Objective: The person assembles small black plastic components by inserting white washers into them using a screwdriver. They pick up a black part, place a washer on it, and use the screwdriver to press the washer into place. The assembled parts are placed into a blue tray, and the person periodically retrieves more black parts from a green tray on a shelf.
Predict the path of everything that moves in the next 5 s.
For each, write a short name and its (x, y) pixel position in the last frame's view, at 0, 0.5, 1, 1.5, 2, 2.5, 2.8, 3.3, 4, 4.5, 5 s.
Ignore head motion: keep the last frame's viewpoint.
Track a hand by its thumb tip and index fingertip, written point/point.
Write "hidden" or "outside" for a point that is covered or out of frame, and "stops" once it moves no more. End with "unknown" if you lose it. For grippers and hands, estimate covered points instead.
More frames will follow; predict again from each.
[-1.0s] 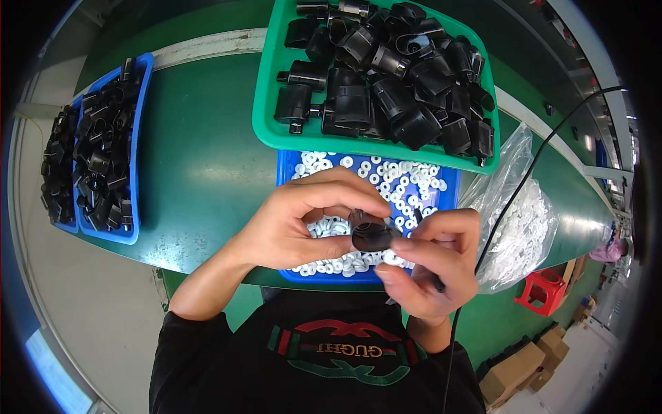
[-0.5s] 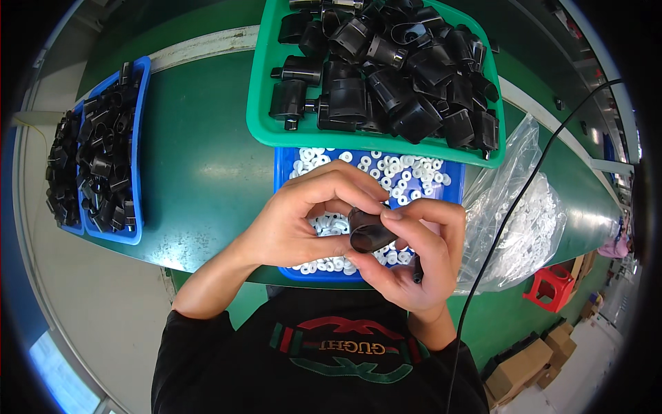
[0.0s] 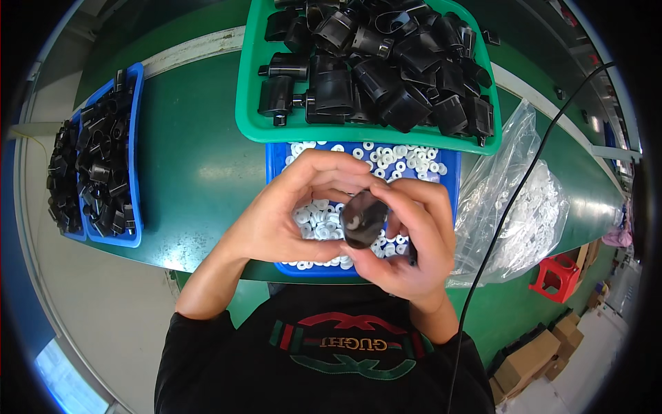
black plastic housing: (363, 218) (366, 233) (359, 247) (348, 238) (329, 228) (324, 236) (325, 235) (318, 239) (322, 246) (315, 246) (302, 240)
black rod-shaped screwdriver tool: (413, 254) (412, 266) (409, 276) (405, 277) (379, 239) (349, 232) (343, 235) (363, 239) (349, 243) (361, 251) (372, 259)
left hand: (343, 245)/(358, 168) (323, 220)/(336, 188) (329, 275)/(356, 189) (339, 260)/(375, 191) (342, 245)/(347, 215) (340, 259)/(341, 224) (348, 256)/(345, 222) (335, 250)/(341, 228) (340, 266)/(342, 233) (340, 263)/(336, 235) (319, 244)/(325, 229)
right hand: (351, 248)/(378, 190) (360, 255)/(370, 197) (360, 264)/(359, 215) (371, 256)/(355, 216) (436, 329)/(454, 325) (379, 284)/(403, 306) (365, 286)/(397, 293) (393, 324)/(433, 322) (373, 299)/(407, 299) (364, 305)/(395, 304) (462, 371)/(474, 360)

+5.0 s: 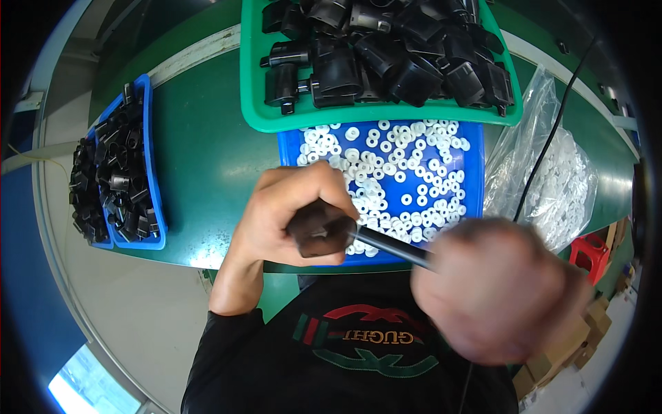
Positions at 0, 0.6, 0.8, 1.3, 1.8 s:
black plastic housing: (321, 229) (283, 220) (290, 206) (366, 211) (372, 228)
black rod-shaped screwdriver tool: (392, 245) (478, 178) (465, 181) (496, 244) (416, 230)
left hand: (341, 233)/(344, 216) (307, 209)/(310, 193) (318, 218)/(315, 181) (382, 233)/(391, 205) (388, 250)/(391, 219)
right hand: (489, 376)/(505, 361) (424, 223)/(423, 213) (405, 216)/(397, 194) (574, 320)/(556, 323) (445, 333)/(478, 314)

